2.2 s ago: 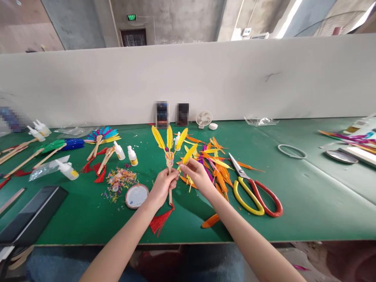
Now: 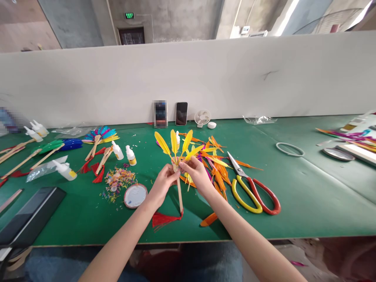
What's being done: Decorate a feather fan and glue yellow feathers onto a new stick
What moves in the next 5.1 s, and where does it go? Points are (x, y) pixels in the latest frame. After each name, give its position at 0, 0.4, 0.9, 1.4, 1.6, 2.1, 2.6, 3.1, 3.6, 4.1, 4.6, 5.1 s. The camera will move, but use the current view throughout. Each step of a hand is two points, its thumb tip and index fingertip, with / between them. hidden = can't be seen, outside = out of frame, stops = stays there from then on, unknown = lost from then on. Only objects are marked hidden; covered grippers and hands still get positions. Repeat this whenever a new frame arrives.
yellow feather fan with wooden handle and red tassel: (176, 166) (176, 166) (176, 167) (176, 165) (176, 166) (177, 165) (177, 165) (166, 158) (197, 142) (179, 148) (175, 152) (180, 149)
yellow feather: (194, 152) (195, 152) (196, 153) (194, 151) (195, 152) (197, 151) (198, 152) (176, 142) (215, 128) (192, 128) (188, 129) (193, 130)
yellow feather: hidden hidden hidden hidden hidden hidden hidden hidden (179, 166) (172, 166) (167, 165) (176, 157)
left hand: (183, 170)/(176, 174) (183, 170)/(176, 174) (185, 171)/(176, 175) (184, 169)/(176, 174) (184, 170)/(176, 174) (183, 170)/(179, 172) (183, 169)/(180, 172) (173, 162)/(168, 169) (181, 175)/(182, 178) (184, 176)/(186, 178) (181, 175)/(180, 178) (176, 168)/(175, 168)
right hand: (179, 162)/(184, 166) (178, 162)/(184, 166) (179, 162)/(184, 165) (179, 162)/(182, 164) (180, 161)/(185, 165) (180, 161)/(189, 166) (181, 160)/(189, 166) (174, 169)/(172, 168) (196, 155)/(197, 157) (180, 164)/(178, 161) (177, 166)/(177, 165) (180, 164)/(181, 164)

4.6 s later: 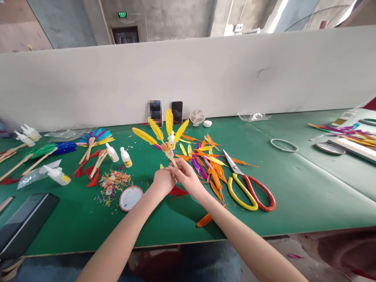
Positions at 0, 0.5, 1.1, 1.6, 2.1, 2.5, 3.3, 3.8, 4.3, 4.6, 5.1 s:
yellow feather fan with wooden handle and red tassel: (169, 154) (174, 150) (182, 147) (184, 150) (193, 147) (191, 148) (197, 146) (186, 149) (191, 146) (184, 149) (177, 156)
yellow feather: (182, 130) (187, 131) (198, 129) (202, 131) (214, 133) (212, 136) (222, 134) (205, 131) (213, 132) (203, 131) (190, 136)
yellow feather: (162, 167) (171, 158) (165, 156) (166, 165) (151, 151) (156, 152) (155, 153) (162, 153) (168, 149) (164, 153) (154, 151)
pale yellow feather: hidden hidden (172, 162) (167, 153) (170, 174) stops
left hand: (177, 176)/(176, 179) (171, 169)/(171, 169) (178, 166)/(175, 166) (180, 164)/(179, 164) (165, 152)/(169, 155) (170, 155)/(176, 155) (168, 154)/(175, 155) (174, 157)/(182, 154) (181, 163)/(179, 161) (172, 157)/(171, 162) (163, 154)/(161, 155)
right hand: (172, 168)/(172, 166) (175, 165)/(176, 165) (178, 163)/(179, 162) (176, 163)/(177, 163) (184, 160)/(187, 161) (182, 160)/(184, 161) (188, 156)/(190, 160) (176, 163)/(178, 163) (179, 161)/(182, 161) (175, 163)/(178, 164) (177, 161)/(176, 163)

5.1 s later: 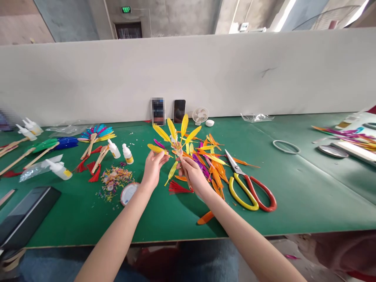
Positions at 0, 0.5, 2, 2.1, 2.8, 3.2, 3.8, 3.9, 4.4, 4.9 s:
yellow feather: (156, 148) (161, 153) (155, 151) (155, 152) (158, 152) (157, 152) (159, 153) (159, 153) (162, 154) (162, 154)
left hand: (166, 151)/(163, 152) (174, 156)/(171, 158) (167, 150)/(166, 154) (166, 150)/(165, 154) (170, 152)/(167, 155) (171, 152)/(167, 156) (172, 153)/(169, 156) (173, 154)/(169, 156) (178, 157)/(174, 158) (179, 157)/(175, 159)
right hand: (179, 158)/(177, 160) (177, 160)/(178, 163) (179, 157)/(177, 159) (178, 160)/(177, 159) (178, 160)/(179, 162) (178, 160)/(179, 163) (177, 160)/(182, 165) (178, 160)/(182, 165) (178, 161)/(181, 166) (179, 160)/(185, 167)

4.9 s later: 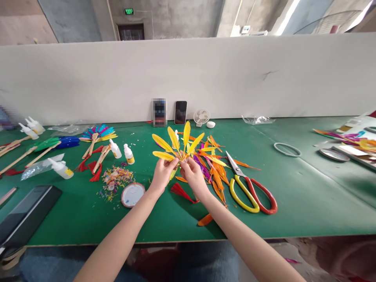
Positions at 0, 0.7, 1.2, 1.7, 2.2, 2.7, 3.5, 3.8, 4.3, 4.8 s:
yellow feather: (197, 141) (195, 141) (197, 143) (201, 147) (202, 147) (201, 148) (201, 151) (200, 151) stops
right hand: (180, 161)/(186, 168) (179, 161)/(183, 168) (186, 155)/(182, 164) (188, 155)/(192, 163) (188, 155)/(192, 163) (187, 156)/(192, 164) (185, 157)/(188, 163) stops

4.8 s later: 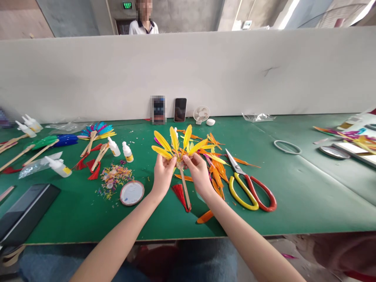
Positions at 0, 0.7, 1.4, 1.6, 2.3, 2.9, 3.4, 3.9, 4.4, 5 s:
right hand: (183, 155)/(185, 162) (183, 155)/(186, 163) (177, 158)/(180, 163) (176, 160)/(180, 164) (178, 162)/(181, 163) (178, 159)/(182, 163) (179, 160)/(184, 164) (179, 158)/(182, 163) (179, 157)/(181, 164) (186, 154)/(186, 156)

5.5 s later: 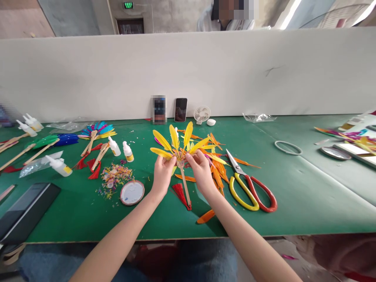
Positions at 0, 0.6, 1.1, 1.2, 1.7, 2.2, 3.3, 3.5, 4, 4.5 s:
yellow feather fan with wooden handle and red tassel: (181, 162) (182, 162) (176, 159) (175, 159) (174, 158) (177, 160) (179, 162) (176, 159) (171, 155) (171, 156)
yellow feather: (200, 144) (199, 143) (190, 140) (189, 139) (187, 138) (193, 141) (199, 146) (195, 142) (186, 136) (186, 135)
yellow feather: (162, 153) (162, 152) (156, 152) (155, 151) (154, 150) (158, 151) (161, 151) (158, 149) (151, 148) (151, 148)
left hand: (177, 156)/(175, 154) (179, 156)/(175, 155) (174, 153)/(169, 154) (172, 153)/(167, 152) (170, 153)/(167, 153) (174, 154)/(171, 154) (177, 156)/(175, 155) (173, 153)/(170, 153) (166, 150)/(163, 153) (174, 153)/(173, 154)
right hand: (186, 154)/(191, 160) (187, 154)/(191, 161) (186, 154)/(185, 153) (184, 155)/(184, 155) (178, 161)/(176, 157) (182, 157)/(182, 157) (185, 154)/(188, 160) (184, 154)/(184, 157) (171, 167)/(170, 167) (170, 167)/(168, 166)

